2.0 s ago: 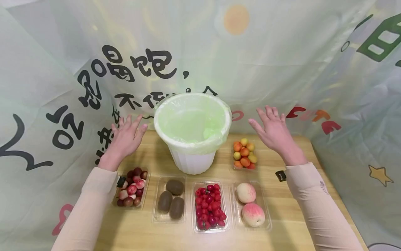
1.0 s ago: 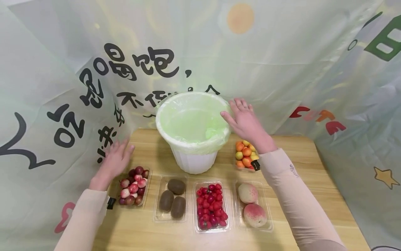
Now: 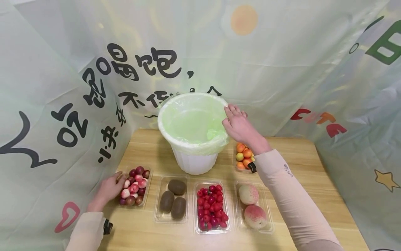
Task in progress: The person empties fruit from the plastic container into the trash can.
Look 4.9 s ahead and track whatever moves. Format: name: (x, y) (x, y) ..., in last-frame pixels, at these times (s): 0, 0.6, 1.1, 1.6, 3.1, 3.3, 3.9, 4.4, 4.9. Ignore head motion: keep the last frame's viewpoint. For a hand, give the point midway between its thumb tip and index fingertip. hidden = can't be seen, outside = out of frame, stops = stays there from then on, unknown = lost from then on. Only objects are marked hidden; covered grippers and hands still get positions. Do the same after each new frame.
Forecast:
clear plastic plum container: (133, 188) (133, 187) (133, 185) (131, 178) (129, 144) (130, 142) (132, 125) (140, 111) (141, 103)
bunch of red and pink plums: (134, 187) (134, 187) (134, 184) (132, 177) (130, 143) (131, 141) (133, 124) (141, 110) (143, 103)
left hand: (125, 175) (125, 179) (124, 181) (122, 174) (116, 140) (116, 137) (118, 120) (125, 106) (127, 97)

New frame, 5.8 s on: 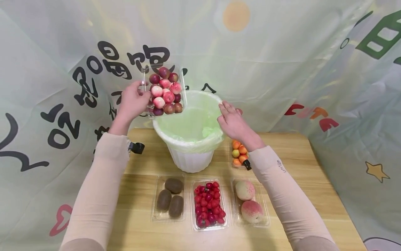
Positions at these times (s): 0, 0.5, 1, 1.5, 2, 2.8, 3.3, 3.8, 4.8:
clear plastic plum container: (165, 91) (172, 86) (175, 86) (176, 89) (177, 90) (176, 89) stops
bunch of red and pink plums: (165, 91) (173, 88) (177, 91) (178, 91) (179, 92) (177, 89) (180, 102) (179, 104) hidden
left hand: (151, 87) (159, 84) (163, 85) (165, 84) (165, 85) (164, 83) stops

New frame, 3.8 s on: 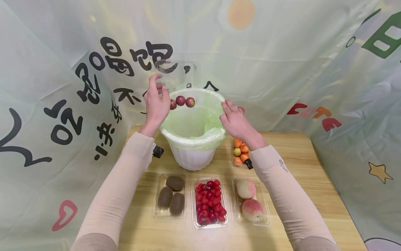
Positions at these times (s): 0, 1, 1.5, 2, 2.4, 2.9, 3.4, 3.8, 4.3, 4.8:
clear plastic plum container: (177, 85) (177, 85) (176, 84) (176, 85) (175, 84) (172, 84) (155, 79) (136, 80) (124, 91) (123, 103)
left hand: (166, 80) (165, 79) (164, 79) (163, 79) (163, 78) (161, 78) (147, 76) (129, 77) (113, 87) (110, 96)

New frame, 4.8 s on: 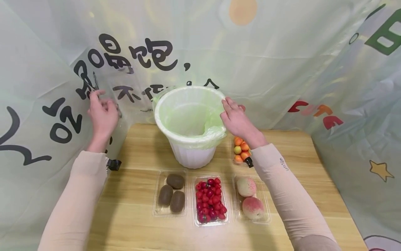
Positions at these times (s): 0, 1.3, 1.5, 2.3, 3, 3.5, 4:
clear plastic plum container: (122, 101) (137, 146) (138, 151) (138, 174) (139, 178) (137, 182) (136, 184)
left hand: (109, 95) (126, 141) (127, 148) (128, 168) (131, 171) (128, 175) (127, 177)

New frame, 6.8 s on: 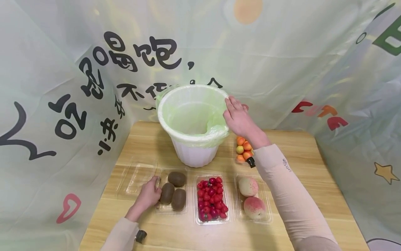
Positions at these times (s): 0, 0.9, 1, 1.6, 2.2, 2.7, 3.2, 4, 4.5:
clear plastic kiwi container: (172, 191) (165, 186) (162, 183) (148, 166) (139, 145) (140, 112) (159, 94) (179, 91) (181, 91)
bunch of three brown kiwis: (174, 190) (167, 184) (164, 181) (151, 165) (141, 144) (143, 112) (164, 94) (182, 95) (183, 94)
left hand: (163, 184) (154, 179) (152, 177) (137, 161) (125, 141) (126, 110) (147, 91) (164, 86) (167, 84)

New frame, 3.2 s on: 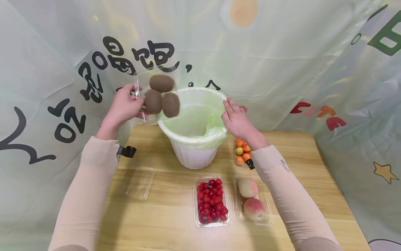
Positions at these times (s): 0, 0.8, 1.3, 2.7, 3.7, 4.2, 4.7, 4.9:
clear plastic kiwi container: (158, 97) (177, 93) (179, 93) (174, 88) (172, 87) (159, 92) (145, 106) (141, 115)
bunch of three brown kiwis: (162, 97) (180, 97) (181, 96) hidden hidden hidden hidden hidden
left hand: (145, 94) (162, 89) (165, 87) (162, 85) (159, 85) (149, 89) (134, 99) (129, 107)

